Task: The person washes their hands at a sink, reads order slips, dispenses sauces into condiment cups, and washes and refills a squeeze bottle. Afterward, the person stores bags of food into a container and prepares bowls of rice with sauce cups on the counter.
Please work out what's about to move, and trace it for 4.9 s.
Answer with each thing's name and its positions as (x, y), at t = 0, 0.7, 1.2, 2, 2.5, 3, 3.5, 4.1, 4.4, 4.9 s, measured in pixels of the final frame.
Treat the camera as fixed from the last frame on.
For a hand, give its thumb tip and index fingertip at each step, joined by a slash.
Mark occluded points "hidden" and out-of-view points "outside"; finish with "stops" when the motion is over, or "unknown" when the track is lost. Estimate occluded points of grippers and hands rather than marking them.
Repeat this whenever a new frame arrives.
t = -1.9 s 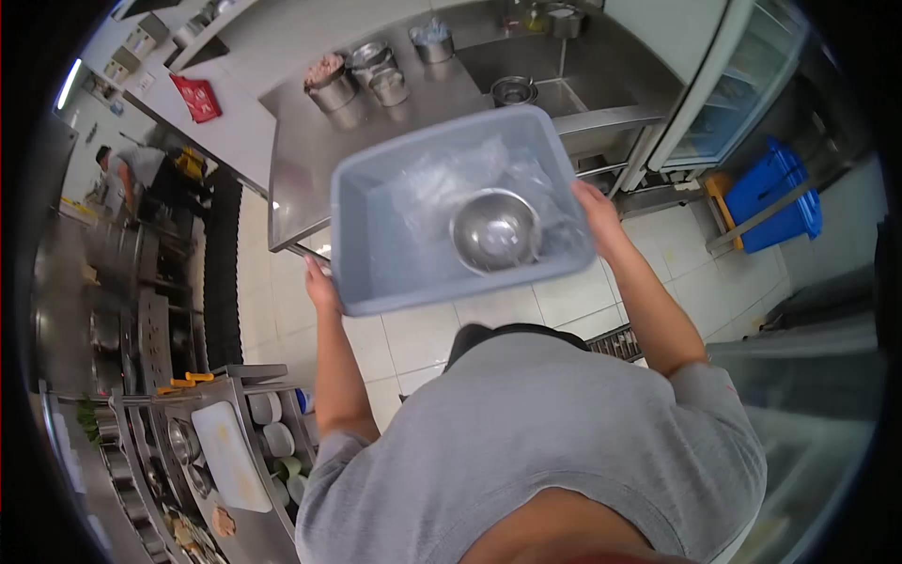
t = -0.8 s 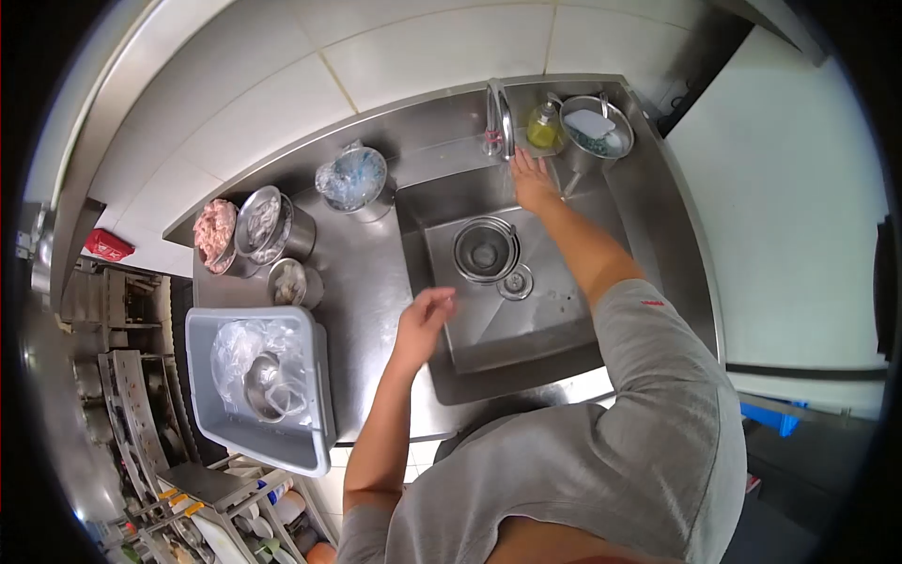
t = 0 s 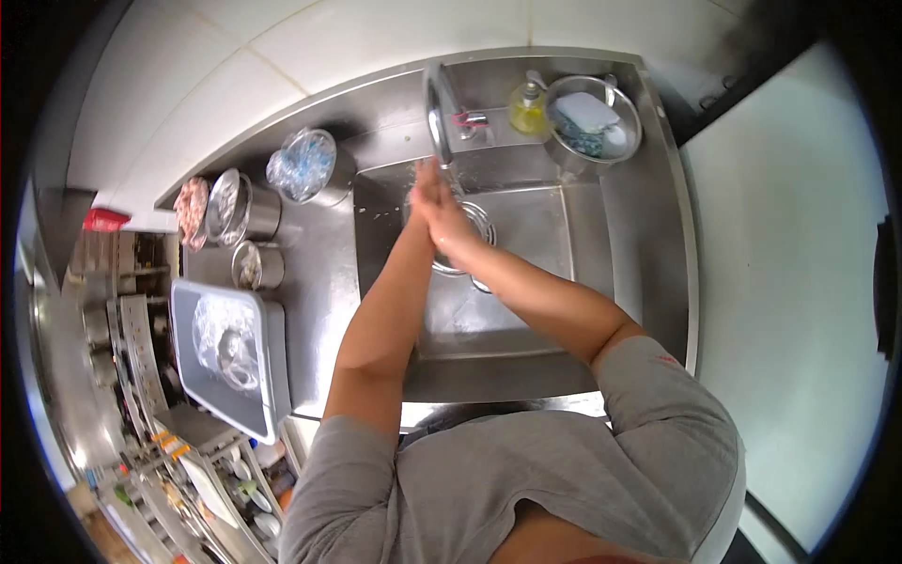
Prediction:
left hand: (450, 167)/(454, 158) (474, 183)/(475, 183) (436, 337)/(439, 324) (454, 552)/(454, 550) (439, 551)/(444, 548) outside outside outside outside unknown
right hand: (420, 185)/(428, 171) (490, 127)/(488, 119) (514, 234)/(507, 232) (321, 515)/(315, 511) (315, 486)/(312, 479) outside outside outside outside outside

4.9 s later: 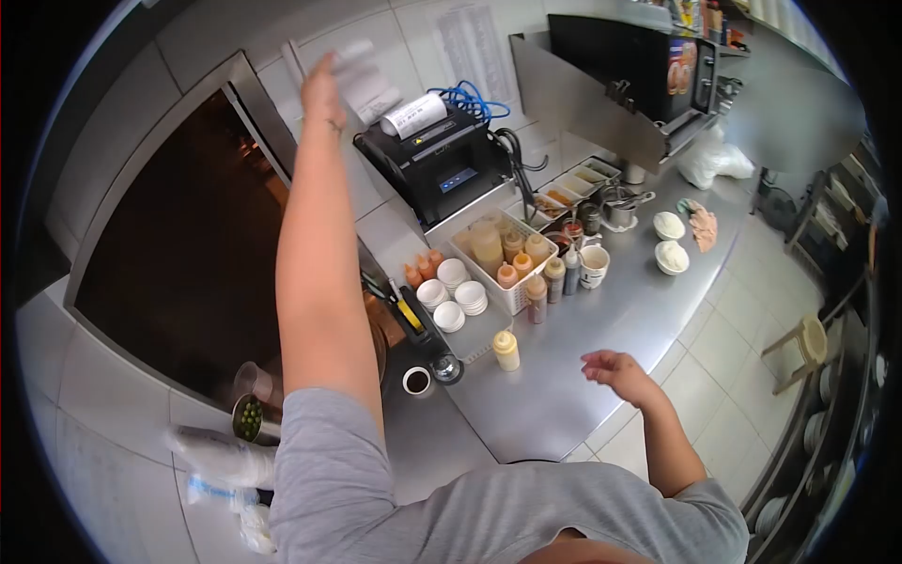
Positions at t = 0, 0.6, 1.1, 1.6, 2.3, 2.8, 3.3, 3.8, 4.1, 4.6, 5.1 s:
white order slip: hidden hidden hidden (404, 401) (406, 403) (414, 381) (464, 395) (482, 380) (509, 394) (505, 423) (461, 404)
white order slip: (366, 82) (467, 410) (425, 372) hidden hidden (444, 397) (491, 433) (510, 410) (513, 420) (503, 454) (494, 465)
white order slip: hidden hidden hidden hidden hidden hidden hidden (475, 408) (484, 431) hidden hidden
left hand: (331, 50)/(340, 58) (438, 427)/(458, 410) (415, 396)/(402, 374) (397, 415)/(385, 393) (402, 419)/(371, 389) (439, 421)/(384, 394) (454, 408)/(444, 380) (489, 433)/(447, 391) (460, 405)/(482, 400) (499, 422)/(497, 390) (451, 422)/(428, 377)
right hand: (590, 374)/(585, 362) (479, 404)/(469, 366) (524, 390)/(499, 390) outside outside (458, 396)/(447, 363) (494, 432)/(487, 392) (510, 410)/(517, 381) (517, 425)/(510, 387) (528, 453)/(494, 447) (517, 460)/(483, 457)

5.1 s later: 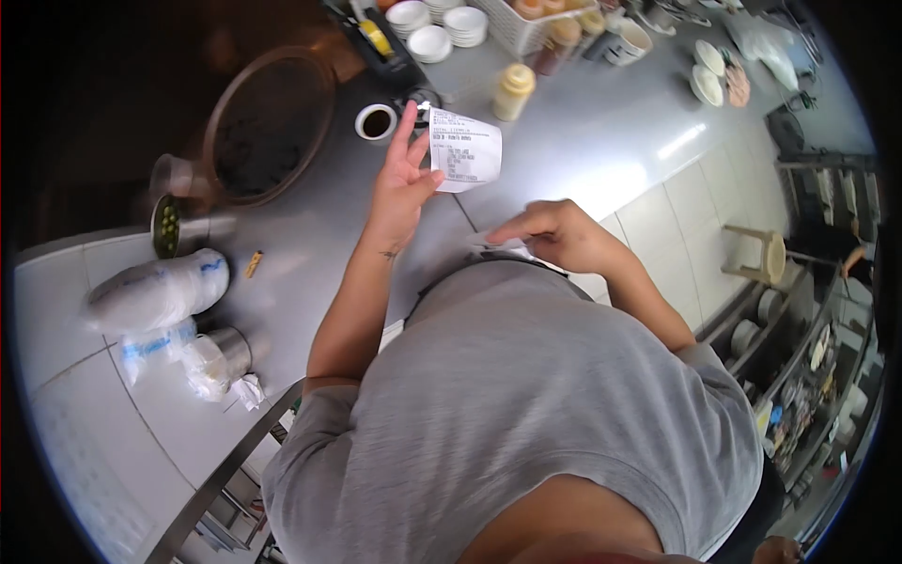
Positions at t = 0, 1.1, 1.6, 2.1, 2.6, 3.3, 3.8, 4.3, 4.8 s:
white order slip: (500, 248) (477, 181) (667, 342) (652, 510) outside outside outside hidden hidden
white order slip: hidden (386, 141) (701, 418) (656, 553) outside (650, 556) outside outside outside
left hand: (445, 176)/(412, 107) (286, 107)/(300, 113) (655, 354)/(692, 333) (652, 512)/(665, 517) outside outside outside/(604, 558) outside outside
right hand: (539, 247)/(497, 237) (479, 186)/(486, 150) (677, 382)/(678, 367) (638, 523)/(643, 525) (587, 555)/(583, 560) (618, 544)/(614, 547) (611, 554)/(603, 562) outside outside/(371, 563)

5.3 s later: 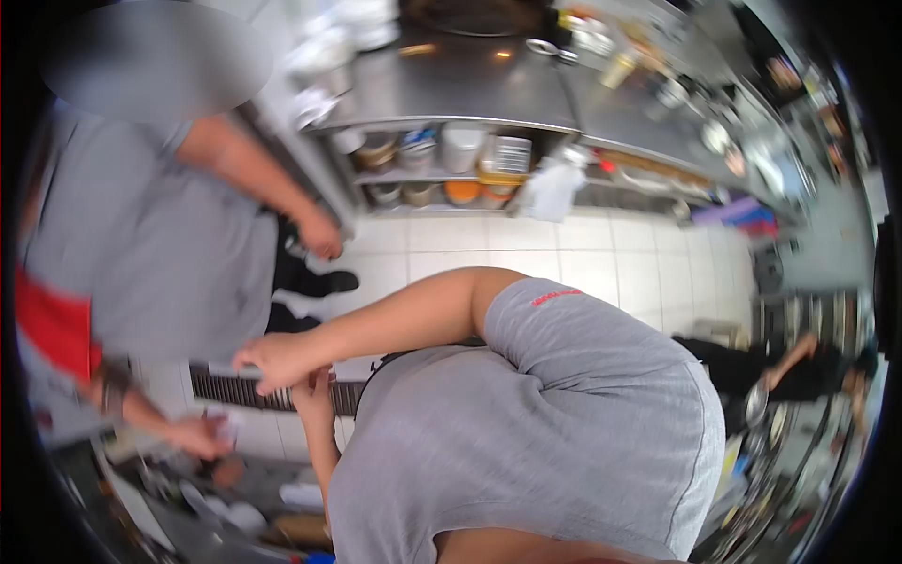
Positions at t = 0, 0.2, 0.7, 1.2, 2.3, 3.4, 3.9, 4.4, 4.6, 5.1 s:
white order slip: (196, 442) (176, 435) hidden hidden hidden hidden hidden hidden hidden hidden
small white sauce cup: (541, 48) (541, 48) (541, 48) (541, 48) (647, 86) (619, 98) (619, 100) (619, 101) (618, 101) (574, 66)
brown sauce squeeze bottle: hidden hidden (642, 70) (642, 70) (658, 81) (636, 73) stops
dark sauce squeeze bottle: hidden hidden (662, 82) (662, 82) (662, 82) (666, 79) (662, 93) (647, 120) (648, 115) (654, 88)
left hand: (323, 365)/(325, 359) (403, 280)/(403, 276) (615, 175)/(614, 173) (587, 72)/(587, 58) (653, 98)/(639, 61) (621, 108)/(616, 78) (622, 118)/(604, 83) (623, 114)/(613, 93) (623, 112)/(612, 93) (582, 75)/(566, 57)
right hand: (265, 393)/(241, 368) (450, 256)/(441, 244) (667, 374)/(664, 376) (676, 173)/(675, 172) (666, 86)/(664, 71) (668, 76)/(683, 68) (661, 86)/(673, 78) (642, 114)/(639, 110) (641, 107)/(637, 107) (651, 86)/(659, 78)

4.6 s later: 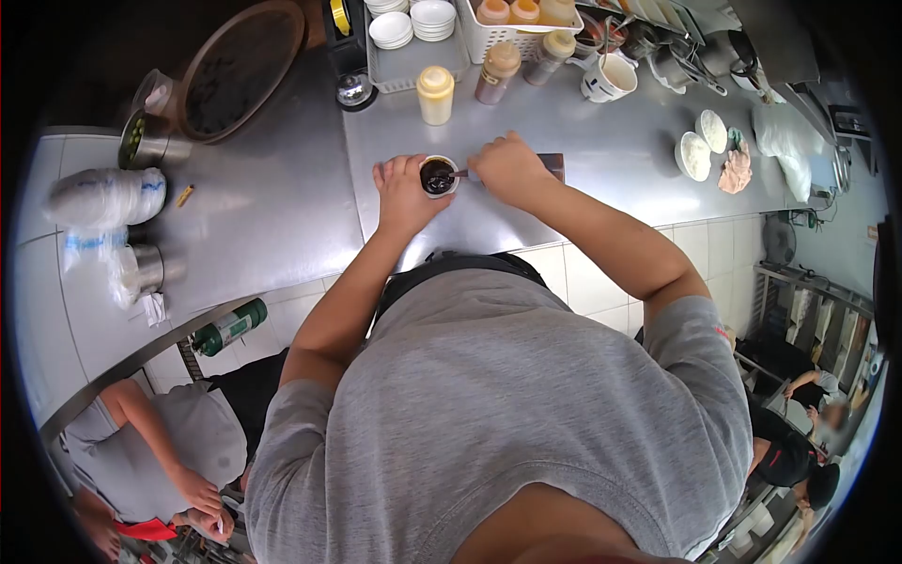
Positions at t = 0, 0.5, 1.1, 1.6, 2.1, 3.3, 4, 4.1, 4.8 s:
small white sauce cup: (437, 176) (346, 133) (301, 84) stops
small white sauce cup: hidden (390, 27) (390, 27) (392, 25) (395, 27) (426, 183) (351, 158) (326, 151) (313, 136)
dark sauce squeeze bottle: (521, 169) (539, 103) (570, 81) stops
large squeeze bottle of tan sauce: outside outside outside outside (643, 92) (533, 151) (515, 33) outside outside
left hand: (449, 196)/(426, 159) (362, 145)/(327, 122) (346, 39)/(325, 21) (398, 38)/(377, 12) (391, 37)/(382, 31) (432, 208)/(410, 146) (369, 174)/(334, 149) (345, 160)/(306, 142) unknown
right hand: (490, 174)/(484, 172) (524, 107)/(550, 79) outside outside (602, 101)/(653, 66) (495, 163)/(486, 151) (494, 84)/outside (481, 20)/outside outside

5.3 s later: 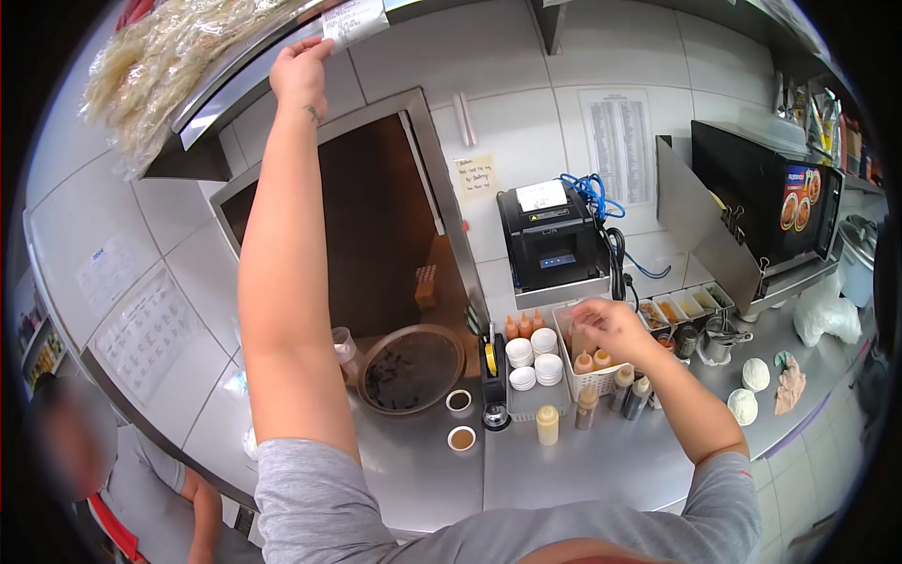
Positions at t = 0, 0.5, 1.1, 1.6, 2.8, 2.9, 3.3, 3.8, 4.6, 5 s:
small white sauce cup: (523, 378) (523, 378) (523, 378) (526, 373) (522, 471) (522, 470) (523, 473) (523, 473) (513, 481) (510, 478)
orange sauce squeeze bottle: (602, 360) (602, 360) (602, 360) (602, 360) (600, 349) (600, 348) (604, 350) (551, 456) (515, 463) (520, 465)
left hand: (329, 40)/(320, 40) (330, 48)/(336, 24) (398, 187)/(387, 165) (538, 380)/(540, 367) (523, 493)/(525, 484) (522, 496)/(524, 480) (505, 490)/(505, 474) (533, 454)/(531, 442) (504, 486)/(503, 460) (515, 483)/(513, 460)
right hand: (582, 330)/(575, 315) (594, 333)/(588, 319) (621, 295)/(617, 280) (594, 339)/(595, 337) (571, 352)/(582, 342) (587, 340)/(595, 329) (607, 349)/(614, 325) (548, 464)/(549, 441) (506, 477)/(512, 449) (511, 482)/(517, 456)

